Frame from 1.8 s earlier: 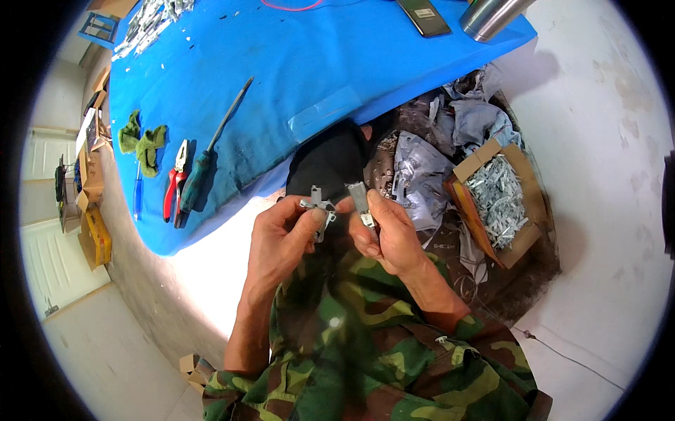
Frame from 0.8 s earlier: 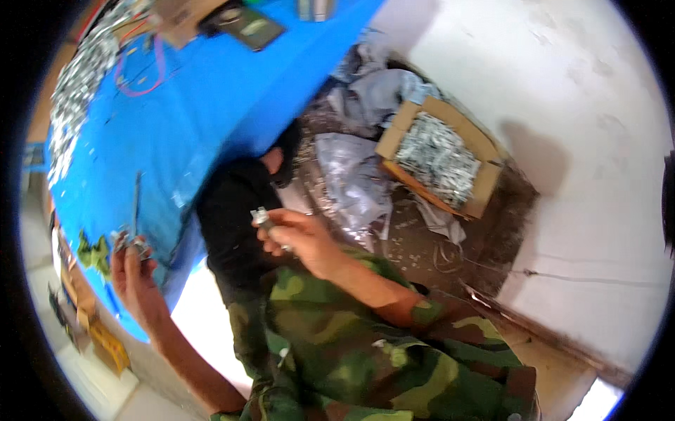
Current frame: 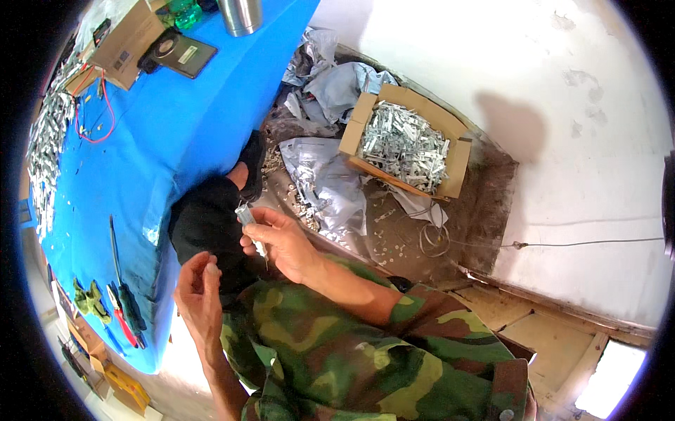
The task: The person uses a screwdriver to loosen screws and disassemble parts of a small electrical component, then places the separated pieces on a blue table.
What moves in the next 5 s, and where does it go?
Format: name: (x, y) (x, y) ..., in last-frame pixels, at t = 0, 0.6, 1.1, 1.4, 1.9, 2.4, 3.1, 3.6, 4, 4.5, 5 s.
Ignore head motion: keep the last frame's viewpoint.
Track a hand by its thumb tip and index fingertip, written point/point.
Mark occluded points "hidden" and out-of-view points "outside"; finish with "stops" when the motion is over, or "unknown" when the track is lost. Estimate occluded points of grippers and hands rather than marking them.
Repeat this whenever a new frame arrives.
small gray electrical component: (251, 226) (217, 269) (214, 294) (217, 295) (219, 298) (210, 300) (215, 299) (220, 302) (222, 302) (217, 309) (217, 307)
left hand: (210, 265)/(208, 256) (199, 287)/(198, 277) (205, 307)/(197, 298) (206, 309)/(196, 301) (199, 306)/(196, 302) (188, 307)/(201, 304) (213, 314)/(201, 307) (202, 311)/(198, 308) (205, 313)/(200, 308) (209, 320)/(203, 315) (205, 315)/(199, 312)
right hand: (248, 227)/(241, 218) (221, 280)/(215, 268) (221, 305)/(209, 290) (225, 306)/(214, 291) (222, 307)/(212, 291) (218, 310)/(208, 293) (221, 307)/(210, 292) (221, 310)/(208, 295) (222, 310)/(210, 295) stops

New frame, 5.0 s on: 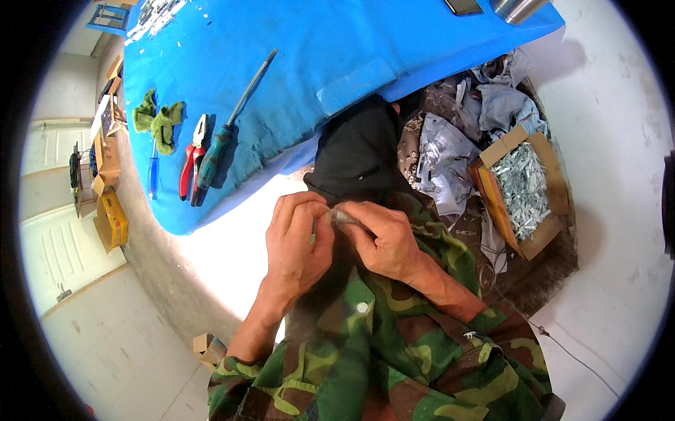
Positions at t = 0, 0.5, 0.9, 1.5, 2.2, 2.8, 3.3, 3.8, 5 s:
small gray electrical component: (344, 218) (347, 207) (349, 203) (353, 207) (349, 216) (394, 175) (377, 190) (358, 198) (367, 200)
left hand: (320, 218)/(322, 211) (325, 216)/(329, 210) (329, 212)/(330, 210) (339, 214)/(336, 204) (331, 215)/(330, 216) (308, 233)/(308, 237) (251, 222)/(255, 216) (327, 210)/(325, 198) (362, 223)/(354, 198)
right hand: (345, 228)/(340, 206) (348, 217)/(346, 196) (351, 217)/(347, 195) (350, 219)/(350, 193) (348, 226)/(343, 203) (392, 185)/(392, 165) (379, 201)/(364, 181) (359, 211)/(347, 189) (362, 211)/(359, 183)

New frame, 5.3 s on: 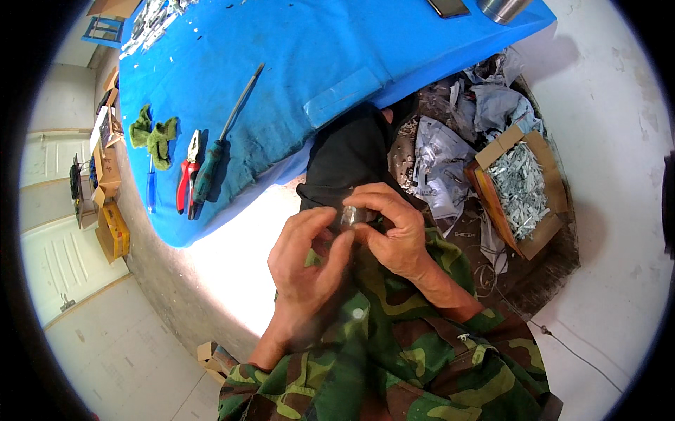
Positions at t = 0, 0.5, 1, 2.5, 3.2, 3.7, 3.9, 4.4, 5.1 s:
small gray electrical component: (355, 216) (351, 221) (345, 231) (344, 228) (365, 196) (338, 207) (333, 215) (313, 223) (298, 224)
left hand: (345, 235)/(331, 214) (325, 229)/(330, 220) (329, 229)/(331, 226) (326, 231)/(328, 227) (346, 239)/(333, 211) (320, 226)/(318, 208) (315, 234)/(311, 217) (303, 240)/(301, 225) (293, 238)/(286, 220)
right hand: (352, 229)/(347, 201) (352, 230)/(348, 207) (347, 236)/(342, 217) (344, 237)/(339, 214) (366, 190)/(363, 170) (345, 211)/(344, 188) (342, 220)/(333, 197) (329, 226)/(321, 210) (311, 230)/(310, 217)

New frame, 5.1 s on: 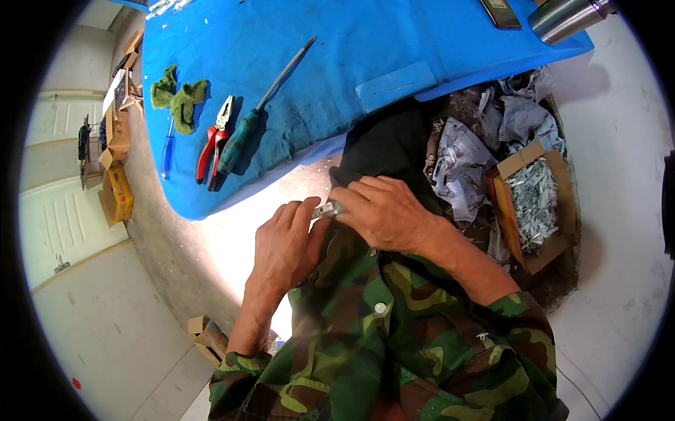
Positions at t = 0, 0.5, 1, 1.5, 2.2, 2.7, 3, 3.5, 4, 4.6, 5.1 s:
small gray electrical component: (329, 209) (328, 217) (326, 206) (326, 204) (328, 202) (331, 203) (329, 200) (332, 190) (336, 198) (338, 212) (333, 208)
left hand: (321, 223)/(316, 203) (321, 231)/(312, 220) (322, 219)/(309, 220) (325, 214)/(316, 206) (325, 214)/(320, 211) (330, 214)/(323, 210) (328, 213)/(322, 208) (332, 201)/(326, 198) (334, 210)/(329, 202) (327, 226)/(323, 216) (323, 226)/(319, 213)
right hand: (343, 217)/(344, 203) (346, 219)/(338, 202) (341, 211)/(342, 198) (339, 209)/(343, 197) (339, 208)/(345, 197) (343, 205)/(349, 196) (340, 204)/(345, 194) (344, 193)/(345, 180) (345, 204)/(347, 187) (349, 219)/(353, 204) (342, 216)/(348, 203)

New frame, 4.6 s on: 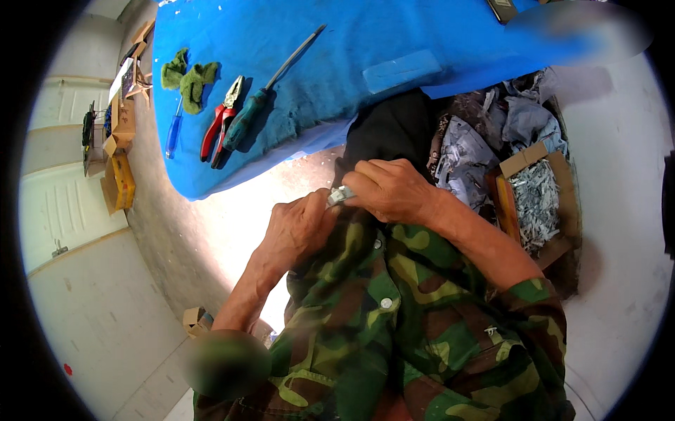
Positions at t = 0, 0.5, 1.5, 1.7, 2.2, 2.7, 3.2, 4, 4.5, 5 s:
small gray electrical component: (341, 195) (335, 190) (333, 187) (329, 179) (334, 167) (339, 165) (341, 165) (341, 162) (346, 162) (340, 181)
left hand: (328, 209)/(325, 198) (325, 208)/(321, 194) (326, 200)/(322, 185) (322, 195)/(319, 177) (333, 184)/(324, 165) (338, 188)/(323, 163) (331, 179)/(346, 174) (342, 174)/(337, 151) (340, 175)/(339, 148) (319, 195)/(324, 176)
right hand: (351, 202)/(356, 186) (345, 198)/(351, 184) (340, 194)/(348, 179) (335, 187)/(341, 170) (335, 169)/(344, 161) (339, 172)/(342, 155) (338, 171)/(344, 155) (334, 180)/(341, 149) (353, 169)/(347, 146) (351, 188)/(338, 164)

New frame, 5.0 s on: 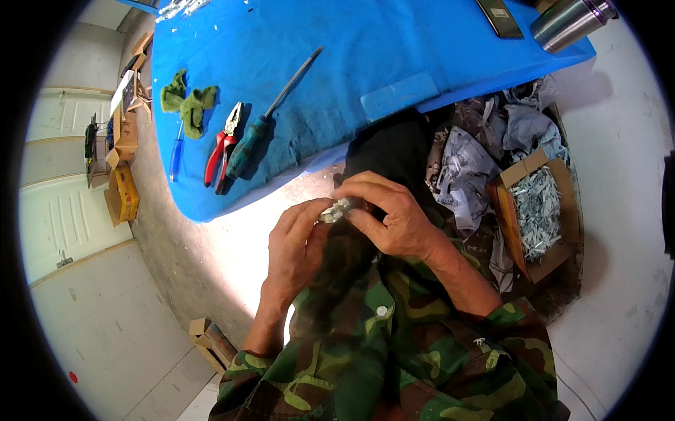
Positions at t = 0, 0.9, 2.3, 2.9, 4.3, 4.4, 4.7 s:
small gray electrical component: (342, 207) (341, 207) (370, 213) (377, 216) (364, 204) (362, 201) (361, 199)
white plastic insert: hidden hidden (318, 209) (311, 213) (291, 208) stops
left hand: (322, 220)/(326, 203) (333, 222)/(328, 206) (327, 216)/(319, 199) (322, 217)/(316, 204) (306, 204)/(308, 208) stops

